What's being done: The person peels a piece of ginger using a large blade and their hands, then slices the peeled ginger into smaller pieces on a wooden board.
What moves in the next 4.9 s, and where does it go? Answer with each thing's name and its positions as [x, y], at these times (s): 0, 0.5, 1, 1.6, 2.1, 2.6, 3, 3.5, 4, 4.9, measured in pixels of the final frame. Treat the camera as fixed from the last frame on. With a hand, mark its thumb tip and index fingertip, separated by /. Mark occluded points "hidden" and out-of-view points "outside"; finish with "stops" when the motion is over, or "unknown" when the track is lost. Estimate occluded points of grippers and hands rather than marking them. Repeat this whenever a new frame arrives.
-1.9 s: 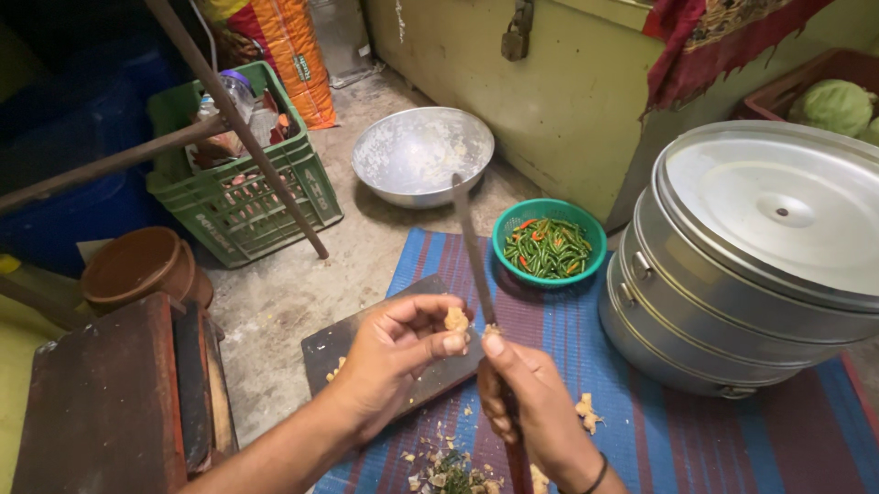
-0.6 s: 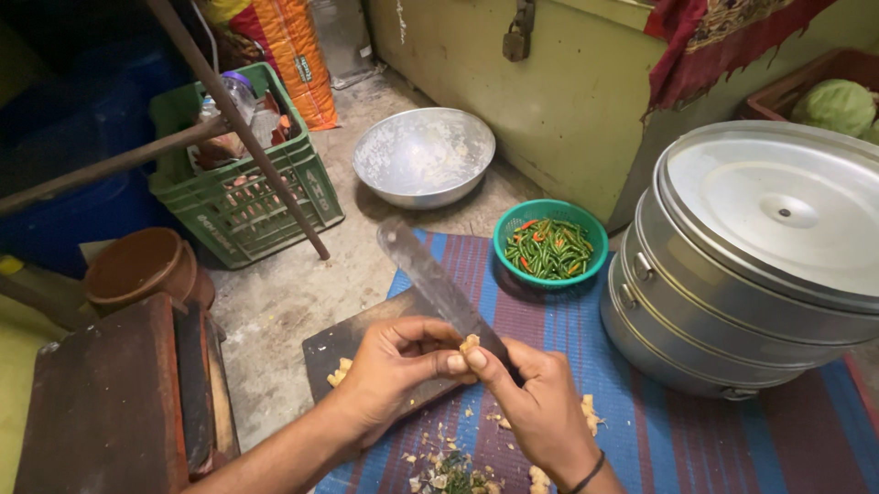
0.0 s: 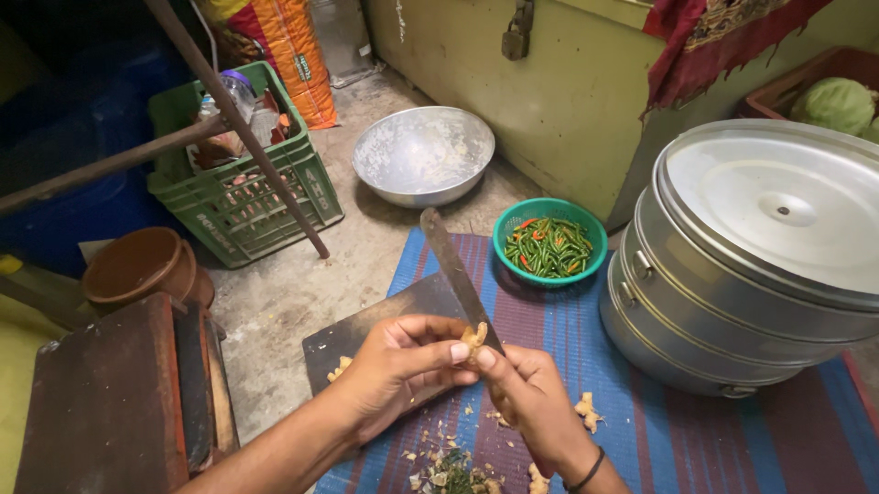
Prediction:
long knife with red handle: [481, 324] [488, 324] [496, 322] [484, 365] [452, 390] [461, 361] [471, 329] [491, 343] [470, 343] [511, 314]
slender curved ginger piece: [472, 343] [450, 318] [455, 325] [463, 351] [461, 365] [470, 349] [473, 351] [474, 343] [470, 336] [459, 326]
left hand: [458, 344]/[470, 336] [438, 318]/[450, 310] [434, 321]/[455, 314] [449, 336]/[462, 346] [455, 345]/[463, 353] [451, 354]/[477, 333] [456, 348]/[474, 340] [462, 349]/[475, 336] [453, 343]/[471, 330] [439, 321]/[454, 324]
right hand: [490, 350]/[488, 388] [513, 345]/[509, 386] [491, 354]/[496, 367] [469, 379]/[490, 370] [471, 392]/[485, 389] [470, 378]/[472, 375] [467, 373]/[494, 349] [466, 367]/[492, 356] [467, 364]/[490, 359] [495, 350]/[494, 365]

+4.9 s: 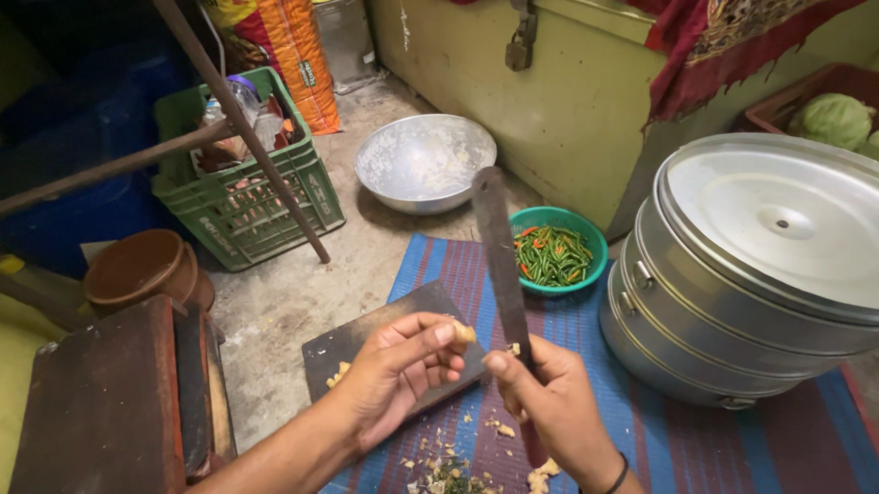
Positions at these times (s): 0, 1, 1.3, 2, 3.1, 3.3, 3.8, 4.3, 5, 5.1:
long knife with red handle: [514, 322] [481, 347] [472, 357] [468, 373] [604, 399] [596, 407] [494, 366] [503, 353] [477, 360] [482, 354]
slender curved ginger piece: [461, 333] [474, 364] [476, 372] [421, 360] [426, 349] [426, 349] [426, 349] hidden hidden hidden
knobby branched ginger piece: [591, 422] [591, 422] [591, 422] [591, 422] [591, 422] [607, 417] [476, 374] [453, 372] [464, 374] [466, 374]
left hand: [442, 329]/[456, 331] [458, 354]/[473, 358] [461, 360]/[480, 358] [400, 336]/[416, 333] [415, 379]/[412, 387] [435, 384]/[425, 407] [458, 382]/[463, 363] [454, 354]/[468, 349] [446, 345]/[456, 347] [449, 343]/[462, 342]
right hand: [498, 359]/[496, 373] [480, 381]/[507, 370] [472, 394]/[495, 377] [461, 386]/[480, 390] [591, 429]/[609, 426] [583, 432]/[606, 429] [469, 399]/[481, 375] [506, 368]/[507, 384] [477, 379]/[474, 382] [491, 376]/[476, 379]

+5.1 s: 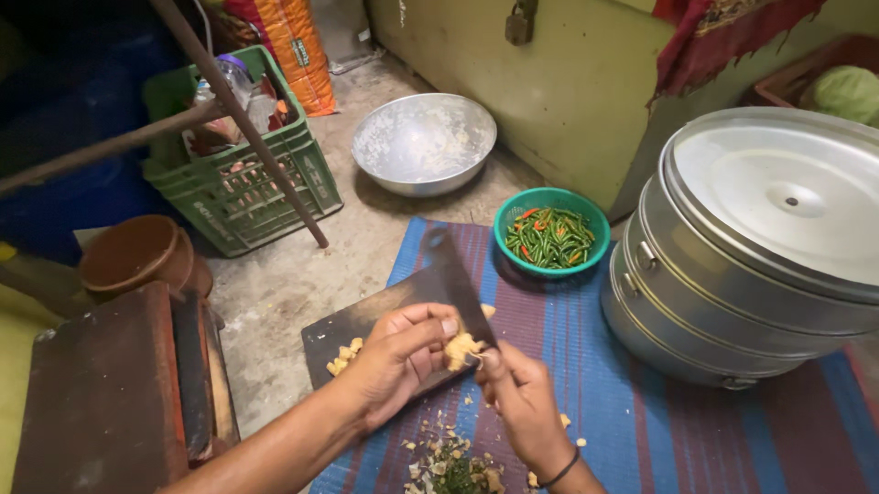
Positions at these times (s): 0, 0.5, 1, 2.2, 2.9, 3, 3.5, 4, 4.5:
long knife with red handle: [482, 335] [485, 336] [476, 338] [497, 341] [495, 337] [500, 328] [492, 331] [494, 327] [486, 334]
knobby branched ginger piece: [463, 349] [462, 357] [467, 348] [462, 339] [457, 322] [459, 321] [449, 328] stops
left hand: [448, 323]/[461, 322] [453, 332]/[481, 327] [449, 336]/[463, 332] [443, 320]/[458, 324] [446, 325]/[451, 316] [449, 329]/[454, 309] [456, 336]/[452, 294] [461, 332]/[439, 277] [459, 331]/[444, 290]
right hand: [491, 356]/[475, 360] [461, 370]/[459, 352] [467, 356]/[467, 377] [474, 366]/[484, 365] [485, 353]/[497, 381] [494, 344]/[502, 381] [476, 349]/[481, 346] [483, 341]/[488, 353] [487, 344]/[497, 395]

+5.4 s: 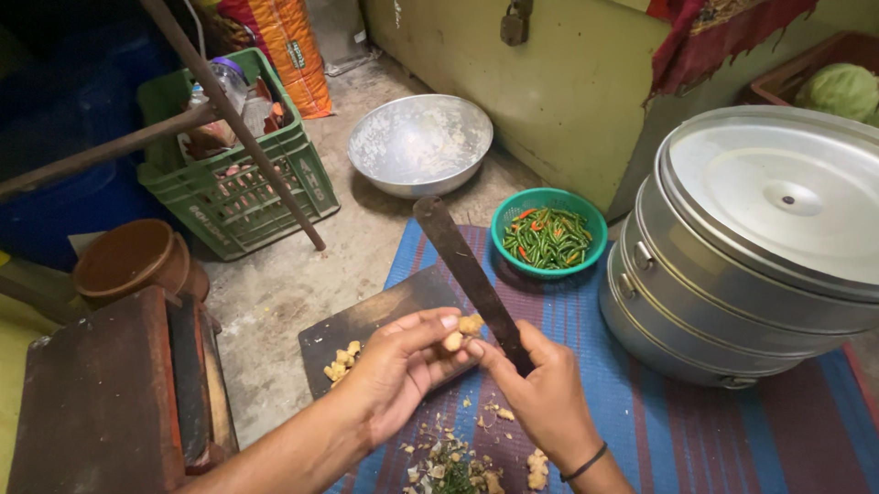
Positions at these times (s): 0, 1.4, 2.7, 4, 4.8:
knobby branched ginger piece: [463, 331] [457, 324] [448, 321] [473, 354] [453, 315]
left hand: [446, 317]/[458, 318] [443, 325]/[453, 307] [437, 325]/[446, 298] [463, 350]/[472, 337] [440, 321]/[453, 291]
right hand: [478, 347]/[490, 347] [493, 340]/[508, 359] [494, 368]/[489, 368] [490, 350]/[483, 372] [495, 371]/[489, 382]

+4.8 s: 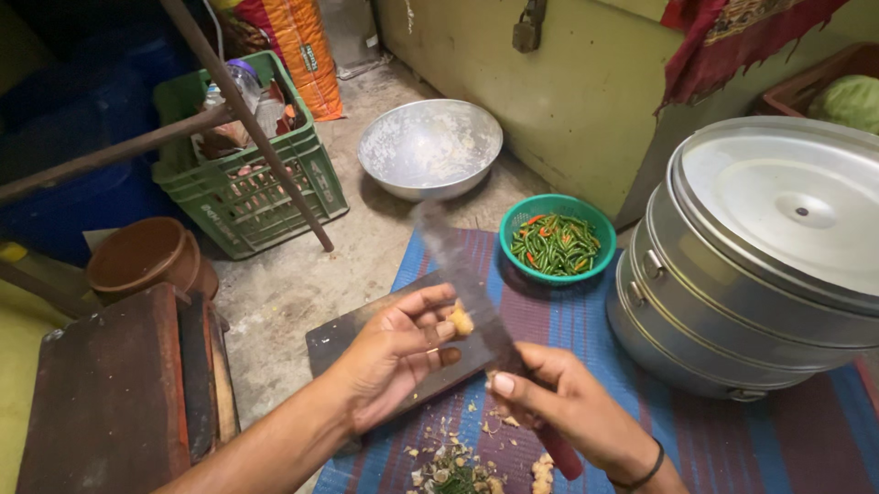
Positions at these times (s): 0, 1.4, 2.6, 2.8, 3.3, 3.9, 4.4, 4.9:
long knife with red handle: [497, 343] [437, 394] [487, 342] [487, 350] [497, 344] [504, 335] [502, 334] [500, 343]
knobby branched ginger piece: [460, 321] [454, 306] [470, 359] [470, 365] [481, 360] [482, 351] [471, 367] [449, 346]
left hand: [447, 327]/[460, 297] [444, 319]/[454, 290] [464, 344]/[474, 320] [465, 343]/[473, 319] [454, 343]/[473, 332] [467, 346]/[480, 343] [472, 352]/[492, 347] [447, 322]/[464, 311]
right hand: [501, 378]/[495, 389] [441, 442]/[479, 426] [477, 375]/[470, 376] [472, 385]/[466, 387] [485, 373]/[480, 390] [479, 366]/[479, 357] [490, 361]/[476, 370] [486, 366]/[477, 372]

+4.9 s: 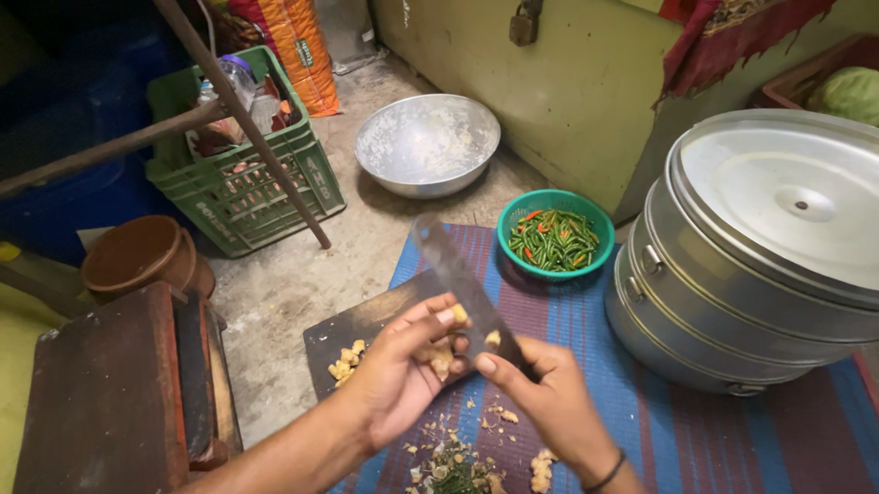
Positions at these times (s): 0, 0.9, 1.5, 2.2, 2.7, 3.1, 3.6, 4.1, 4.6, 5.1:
long knife with red handle: [499, 338] [503, 327] [476, 360] [508, 336] [519, 328] [494, 338] [495, 337] [506, 327] [487, 331] [514, 330]
knobby branched ginger piece: [448, 340] [440, 359] [457, 385] [475, 374] [467, 346] [474, 352] [475, 342] [470, 337] [468, 341] [457, 332]
left hand: [445, 317]/[463, 306] [432, 346]/[468, 306] [443, 385]/[479, 328] [472, 365]/[483, 346] [462, 350]/[470, 325] [468, 356]/[471, 334] [471, 346]/[471, 328] [463, 343]/[471, 315] [469, 350]/[463, 335] [450, 320]/[461, 308]
right hand: [485, 361]/[476, 367] [483, 361]/[483, 344] [486, 389]/[476, 380] [496, 373]/[485, 359] [497, 354]/[498, 331] [489, 360]/[474, 355] [502, 345]/[500, 391] [497, 350]/[487, 356] [487, 351]/[477, 373] [503, 347]/[504, 372]

